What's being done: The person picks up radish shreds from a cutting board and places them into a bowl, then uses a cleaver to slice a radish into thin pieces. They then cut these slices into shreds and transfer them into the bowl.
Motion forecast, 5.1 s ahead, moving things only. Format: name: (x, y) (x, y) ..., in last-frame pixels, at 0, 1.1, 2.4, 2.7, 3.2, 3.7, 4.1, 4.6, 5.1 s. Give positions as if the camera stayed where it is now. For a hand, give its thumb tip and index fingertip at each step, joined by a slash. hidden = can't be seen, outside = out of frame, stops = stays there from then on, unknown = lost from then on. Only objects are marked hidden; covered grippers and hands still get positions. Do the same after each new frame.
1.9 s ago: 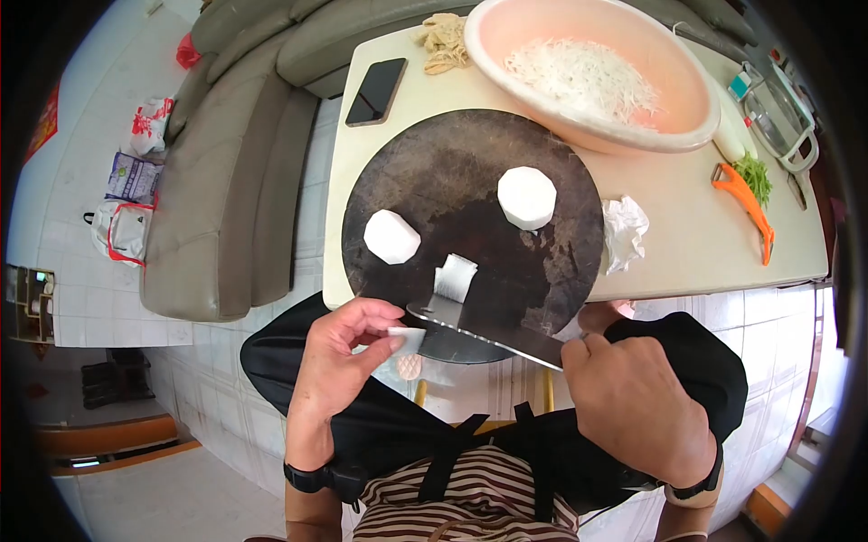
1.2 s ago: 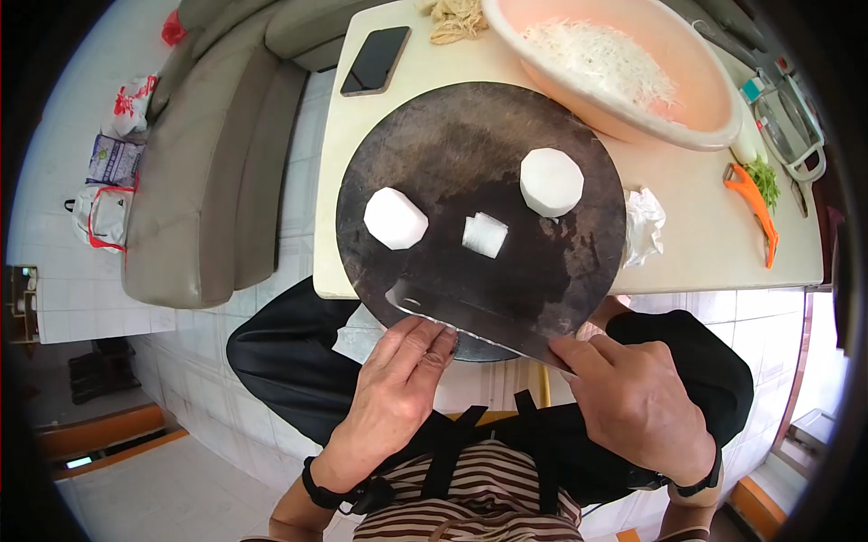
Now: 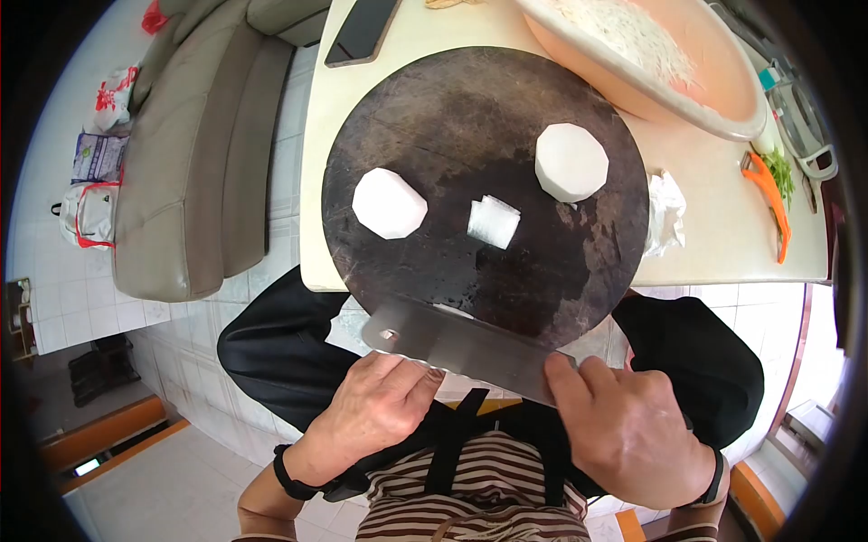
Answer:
steel cleaver: (468, 351) (424, 332) (433, 340) (447, 353) (435, 345) (423, 340) (436, 359) (443, 362) (435, 347)
right hand: (574, 407)/(564, 363) (541, 395)/(538, 359) (544, 402)/(545, 378) (556, 414)/(554, 384) (548, 412)/(550, 382) (537, 402)/(538, 377) (544, 417)/(539, 382) (555, 422)/(551, 395) (549, 411)/(551, 390)

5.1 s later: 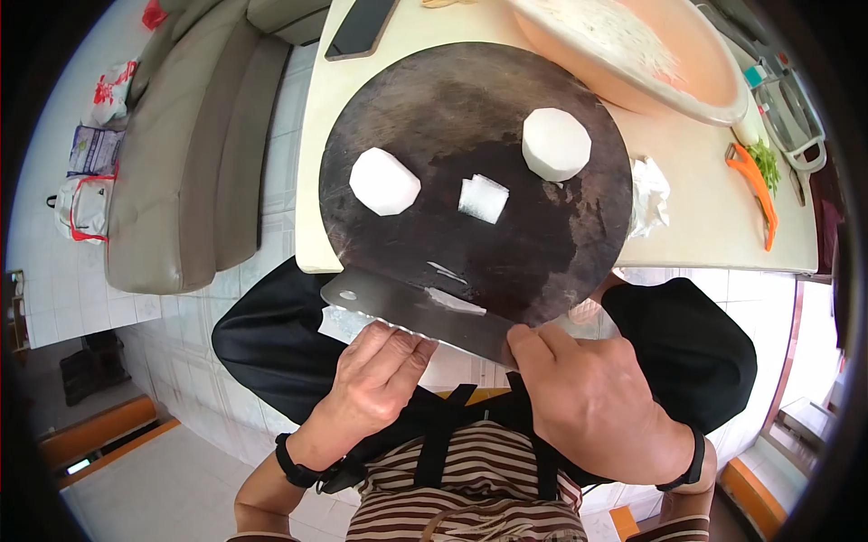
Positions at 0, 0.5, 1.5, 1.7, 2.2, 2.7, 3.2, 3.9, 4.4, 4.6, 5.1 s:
steel cleaver: (427, 316) (413, 317) (431, 335) (411, 331) (441, 304) (440, 339) (425, 319) (420, 326) (409, 326) (424, 330) (403, 331)
right hand: (542, 381)/(543, 357) (527, 379)/(524, 353) (545, 396)/(540, 370) (527, 384)/(524, 363) (562, 371)/(562, 364) (549, 395)/(548, 379) (539, 383)/(541, 369) (535, 390)/(537, 374) (524, 384)/(522, 374) (544, 391)/(542, 377) (518, 389)/(513, 377)

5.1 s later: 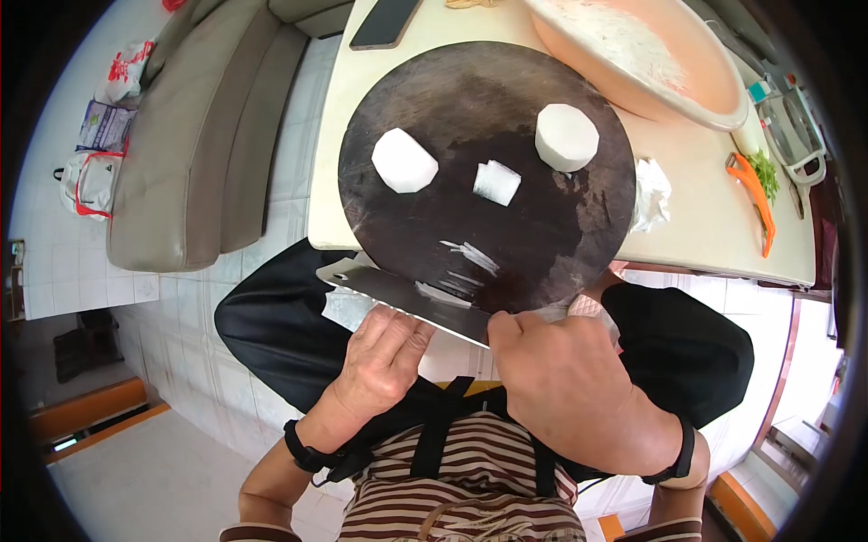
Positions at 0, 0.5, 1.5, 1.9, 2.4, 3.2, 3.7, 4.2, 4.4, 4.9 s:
steel cleaver: (415, 301) (444, 304) (448, 266) (449, 276) (447, 277) (467, 238) (469, 237) (552, 203) (563, 201) (584, 203)
bunch of radish shreds: (471, 263) (471, 263) (471, 263) (471, 263) (471, 263) (471, 263) (471, 263) (471, 263) (475, 256) (486, 242)
left hand: (417, 341)/(428, 317) (416, 343)/(430, 313) (397, 326)/(425, 292) (402, 318)/(429, 282) (406, 318)/(426, 284) (403, 272)/(416, 245) (388, 247)/(434, 226) (434, 276)/(446, 227) (459, 293)/(494, 250) (458, 249)/(479, 228)
right hand: (525, 364)/(521, 350) (552, 370)/(549, 355) (536, 336)/(538, 324) (527, 355)/(531, 343) (531, 365)/(535, 349) (539, 324)/(545, 325) (527, 319)/(546, 360) (595, 295)/(592, 315) (608, 293)/(604, 317) (625, 303)/(627, 333)

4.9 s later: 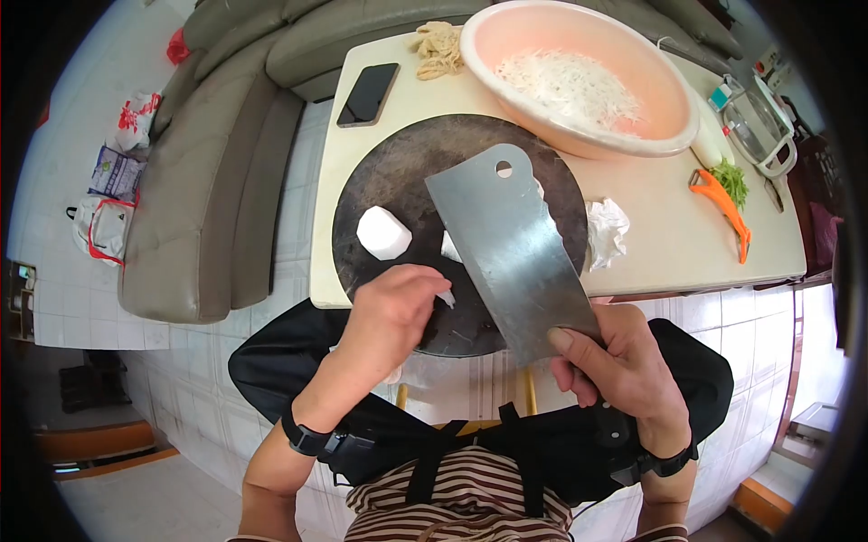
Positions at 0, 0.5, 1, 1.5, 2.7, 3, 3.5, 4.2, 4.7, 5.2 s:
steel cleaver: (515, 257) (516, 263) (525, 263) (632, 256) (700, 244) (691, 237) (656, 224) (655, 227) (657, 235) (665, 240)
bunch of radish shreds: (446, 297) (430, 301) (415, 297) (428, 171) (572, 81) hidden hidden hidden hidden hidden
stray radish shreds: hidden hidden hidden (448, 281) (448, 281) (448, 281) (448, 281) (481, 325) (478, 320) (489, 313)
left hand: (429, 304)/(443, 285) (422, 312)/(431, 292) (412, 299)/(419, 280) (422, 169)/(420, 147) (557, 89)/(559, 77) (539, 100)/(535, 81) (437, 293)/(447, 269) (457, 340)/(471, 319) (462, 299)/(477, 259) (462, 321)/(485, 278)
right hand: (558, 335)/(566, 360) (560, 342)/(567, 363) (569, 346)/(575, 367) (653, 336)/(653, 366) (715, 306)/(704, 328) (698, 311)/(689, 329) (666, 307)/(657, 318) (662, 312)/(653, 310) (665, 321)/(660, 324) (670, 335)/(674, 340)

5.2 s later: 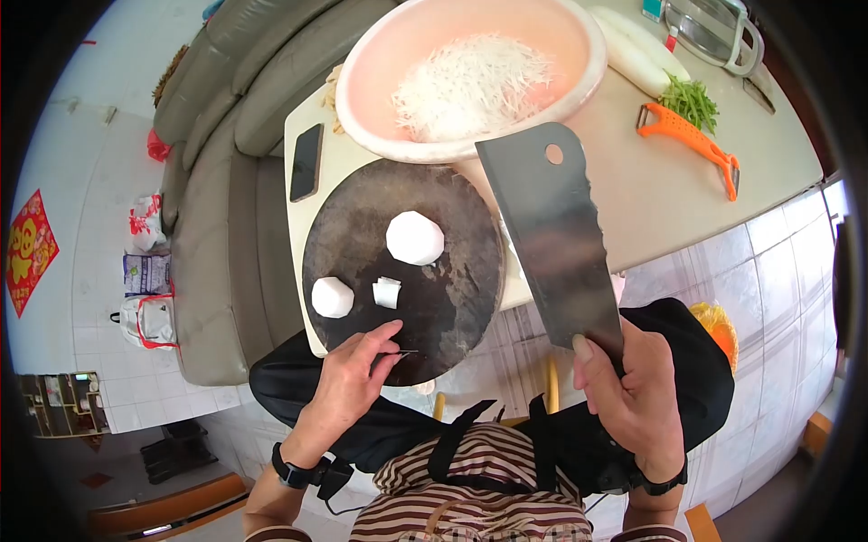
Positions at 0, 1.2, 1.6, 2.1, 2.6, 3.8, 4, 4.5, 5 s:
steel cleaver: (556, 241) (557, 243) (571, 251) (586, 246) (577, 251) (464, 269) (428, 277) (381, 334) (377, 325)
stack of radish slices: (387, 291) (387, 291) (387, 291) (387, 291) (387, 291) (372, 283) (370, 301) (372, 352) (361, 340)
stray radish shreds: (406, 352) (374, 239) (390, 135) (411, 118) hidden hidden hidden hidden hidden
left hand: (396, 358)/(398, 322) (368, 259)/(326, 195) (381, 146)/(333, 97) (400, 136)/(397, 98) (406, 134)/(394, 104) (365, 288)/(366, 267) (359, 306)/(359, 278) (362, 358)/(363, 345) (345, 341)/(346, 332)
right hand: (577, 353)/(586, 357) (580, 350)/(598, 351) (592, 351)/(608, 352) (602, 346)/(616, 338) (596, 350)/(607, 338) (497, 358)/(515, 351) (469, 371)/(485, 357) (424, 392)/(443, 378) (428, 381)/(440, 376)

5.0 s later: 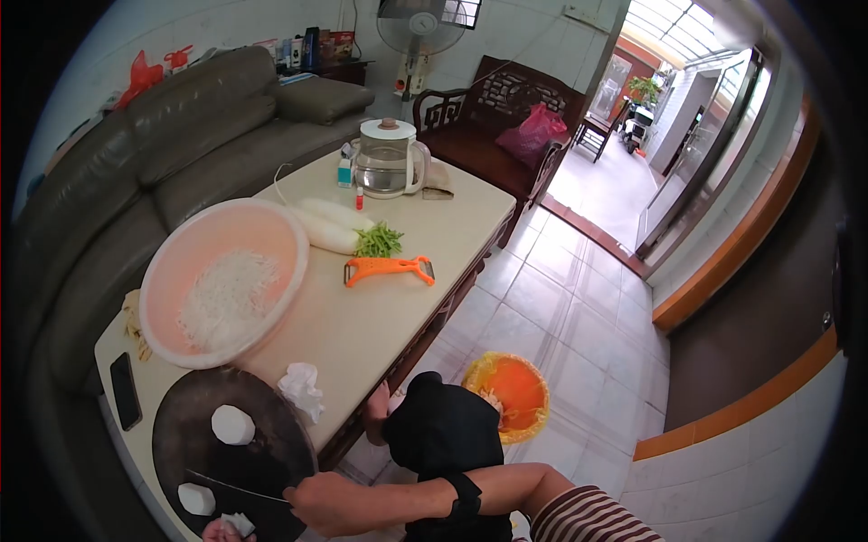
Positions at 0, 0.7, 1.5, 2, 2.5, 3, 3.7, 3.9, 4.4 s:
steel cleaver: (241, 491) (240, 479) (242, 481) (241, 487) (245, 486) (268, 518) outside outside outside
stack of radish slices: (239, 524) (227, 512) (238, 515) (238, 519) stops
thin radish slice: hidden hidden hidden hidden (214, 525) (257, 539) (252, 533) stops
left hand: (228, 526)/(224, 520) (206, 518)/(211, 512) (230, 518)/(219, 506) (230, 523)/(219, 512) (211, 529)/(208, 527) outside outside stops
right hand: (303, 514)/(308, 509) (298, 513)/(303, 501) (294, 507)/(301, 498) (298, 508)/(298, 500) (303, 507)/(303, 496) (324, 519)/(309, 510) (334, 537)/(305, 521) (332, 533)/(313, 522) (324, 539)/(306, 528)

